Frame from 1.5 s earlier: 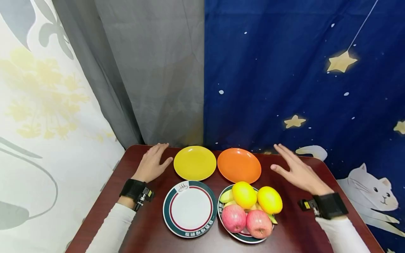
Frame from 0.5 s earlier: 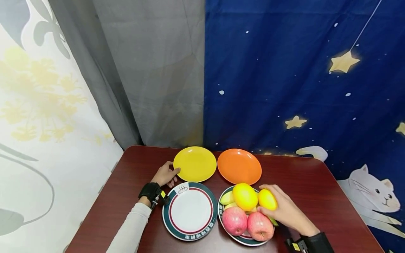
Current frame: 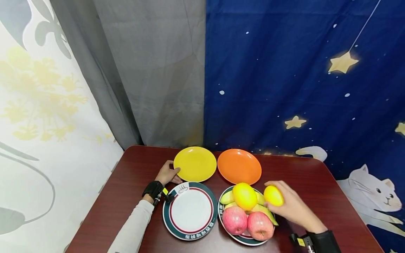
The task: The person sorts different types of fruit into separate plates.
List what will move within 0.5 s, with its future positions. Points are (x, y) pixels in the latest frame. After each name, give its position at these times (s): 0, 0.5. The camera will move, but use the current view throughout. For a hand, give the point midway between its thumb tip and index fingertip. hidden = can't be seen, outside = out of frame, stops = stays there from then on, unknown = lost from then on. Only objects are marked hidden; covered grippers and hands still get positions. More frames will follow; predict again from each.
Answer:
yellow citrus fruit: (275, 196) (224, 127)
right hand: (267, 193) (220, 128)

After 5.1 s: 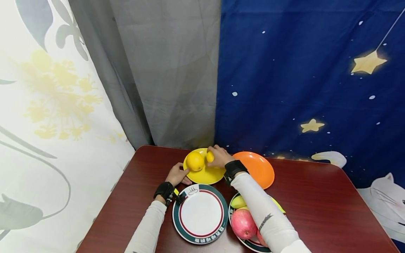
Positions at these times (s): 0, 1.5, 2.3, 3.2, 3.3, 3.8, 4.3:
pink-red apple: (245, 225) (245, 225) (242, 226) (236, 209) (227, 202) (190, 198) (190, 199)
left hand: (192, 168) (181, 188) (189, 199) stops
right hand: (210, 159) (234, 204) (234, 228) (227, 210) (218, 203) (186, 199) (185, 198)

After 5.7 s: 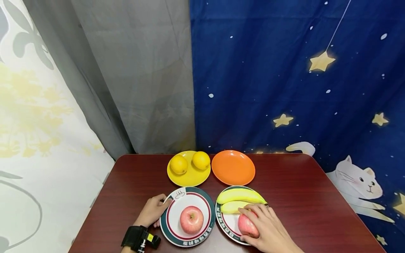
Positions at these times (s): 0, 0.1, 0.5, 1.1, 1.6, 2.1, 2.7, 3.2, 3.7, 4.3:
pink-red apple: (249, 225) (249, 225) (248, 225) (238, 214) (212, 212) (201, 215) (202, 212) stops
left hand: (174, 203) (174, 203) (174, 204) (174, 204) (174, 203) (174, 204) (174, 204) (174, 204) (173, 204) (184, 170)
right hand: (241, 225) (241, 225) (241, 224) (232, 214) (207, 212) (196, 214) (197, 208) (244, 162) (254, 168) (255, 169)

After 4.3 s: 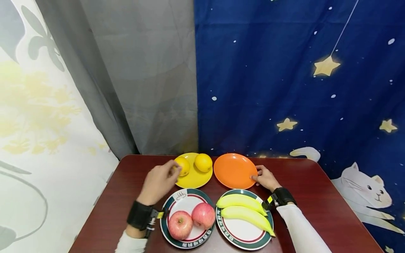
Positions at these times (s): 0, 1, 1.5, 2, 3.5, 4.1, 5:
yellow banana: (248, 215) (253, 220) (253, 222) (252, 158) (237, 165) (229, 165) (229, 165)
left hand: (185, 171) (259, 222) (262, 225) (258, 162) (239, 165) (258, 192) (255, 210)

